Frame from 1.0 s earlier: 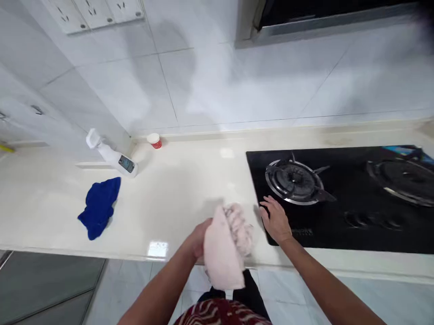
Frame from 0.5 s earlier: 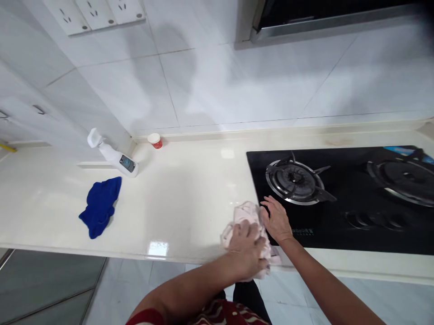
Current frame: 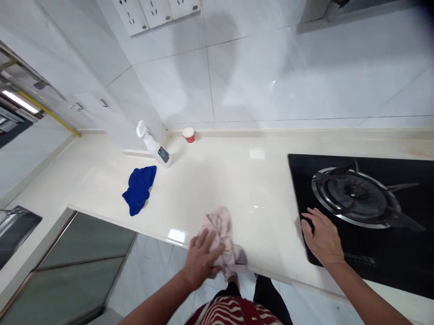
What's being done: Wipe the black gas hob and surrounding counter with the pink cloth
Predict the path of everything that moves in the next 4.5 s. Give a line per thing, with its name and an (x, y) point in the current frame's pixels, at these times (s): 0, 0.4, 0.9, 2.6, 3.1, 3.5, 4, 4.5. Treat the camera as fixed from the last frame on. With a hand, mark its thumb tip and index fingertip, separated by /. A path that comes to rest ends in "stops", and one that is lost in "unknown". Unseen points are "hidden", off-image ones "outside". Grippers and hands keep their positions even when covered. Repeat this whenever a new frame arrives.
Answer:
pink cloth: (220, 239) (168, 224) (237, 249) hidden outside outside outside outside
left hand: (220, 267)/(222, 244) (161, 246)/(163, 219) (234, 264)/(240, 249) (301, 236)/(289, 224) unknown

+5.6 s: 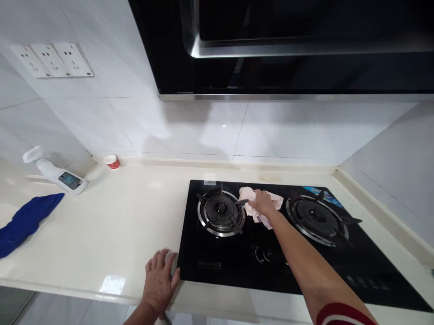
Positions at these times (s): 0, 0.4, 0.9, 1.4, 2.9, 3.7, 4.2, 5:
pink cloth: (260, 206) (267, 229) (256, 240) (244, 278) (275, 233) (287, 239) (287, 237) (273, 246)
right hand: (249, 200)/(254, 194) (257, 225)/(259, 215) (245, 246)/(245, 234) (235, 285)/(235, 273) (271, 236)/(261, 227) (288, 253)/(272, 238) (279, 244)/(272, 236) (294, 270)/(282, 251)

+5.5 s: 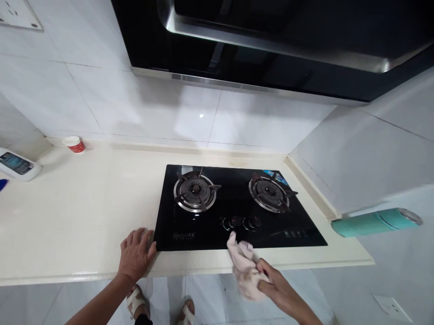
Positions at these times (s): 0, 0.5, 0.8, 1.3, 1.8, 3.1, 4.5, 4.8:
pink cloth: (247, 265) (282, 236) (251, 252) (274, 233) (251, 207) (169, 272) (198, 266) (203, 262)
left hand: (153, 241)/(152, 231) (153, 240)/(151, 231) (153, 241)/(152, 231) (153, 242)/(153, 232) (153, 243)/(153, 233) (149, 243)/(152, 238) (152, 260)/(155, 248) (208, 296)/(215, 264)
right hand: (261, 280)/(263, 278) (277, 236)/(283, 231) (243, 247)/(248, 240) (273, 230)/(286, 228) (244, 205)/(240, 200) (166, 294)/(157, 288) (201, 275)/(203, 257) (218, 286)/(212, 256)

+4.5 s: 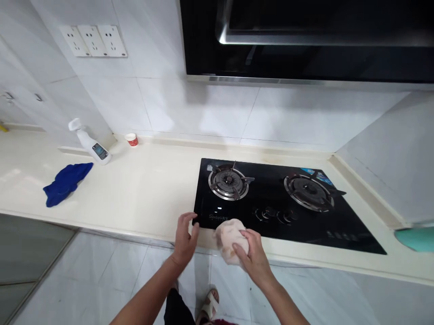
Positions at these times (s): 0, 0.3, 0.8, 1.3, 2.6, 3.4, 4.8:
pink cloth: (232, 240) (236, 240) (278, 252) (201, 241) (107, 230) (130, 196) (182, 183)
left hand: (195, 226)/(197, 217) (241, 268)/(248, 242) (277, 270)/(290, 257) (195, 253)/(204, 241) (101, 239)/(110, 225) (138, 194)/(131, 184) (187, 187)/(185, 177)
right hand: (235, 247)/(237, 234) (250, 262)/(245, 236) (301, 249)/(312, 242) (296, 251)/(308, 241) (201, 219)/(202, 209) (200, 217)/(202, 208) (200, 215)/(201, 206)

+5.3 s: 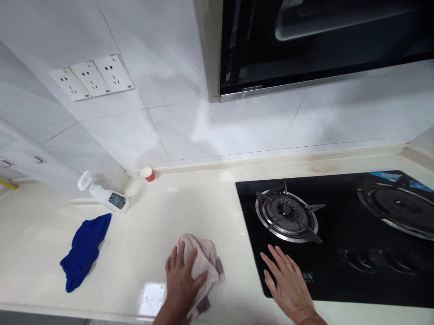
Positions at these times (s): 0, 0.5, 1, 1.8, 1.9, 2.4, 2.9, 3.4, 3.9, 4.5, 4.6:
pink cloth: (199, 269) (230, 259) (234, 198) (252, 278) (244, 278) (242, 220) (261, 275) (269, 271) (234, 270) (261, 278) (250, 258)
left hand: (200, 271)/(195, 249) (232, 267)/(229, 245) (236, 199)/(231, 189) (244, 286)/(238, 252) (213, 266)/(213, 244) (182, 257)/(182, 242) stops
right hand: (265, 271)/(261, 254) (265, 270)/(259, 253) (265, 269)/(258, 252) (265, 273)/(264, 254) (252, 278)/(251, 258) (234, 228)/(237, 218) (258, 288)/(255, 271) (253, 275)/(259, 259) (235, 305)/(236, 288) (245, 269)/(240, 252) (237, 251)/(233, 237)

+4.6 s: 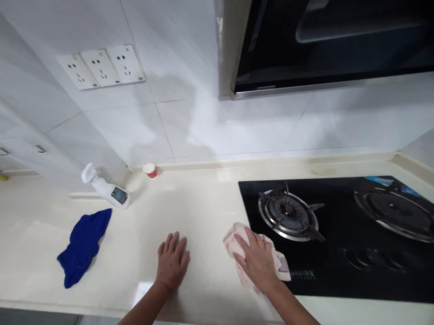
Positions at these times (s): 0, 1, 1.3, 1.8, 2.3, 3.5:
pink cloth: (254, 256) (186, 207) (223, 204) (230, 262) (180, 221) (190, 310)
left hand: (184, 253)/(185, 240) (182, 255)/(185, 241) (184, 255)/(185, 241) (176, 264)/(179, 250) (139, 291)/(136, 277) (138, 279)/(135, 271)
right hand: (241, 249)/(237, 235) (175, 211)/(176, 200) (212, 205)/(213, 195) (222, 275)/(217, 257) (175, 241)/(176, 230) outside

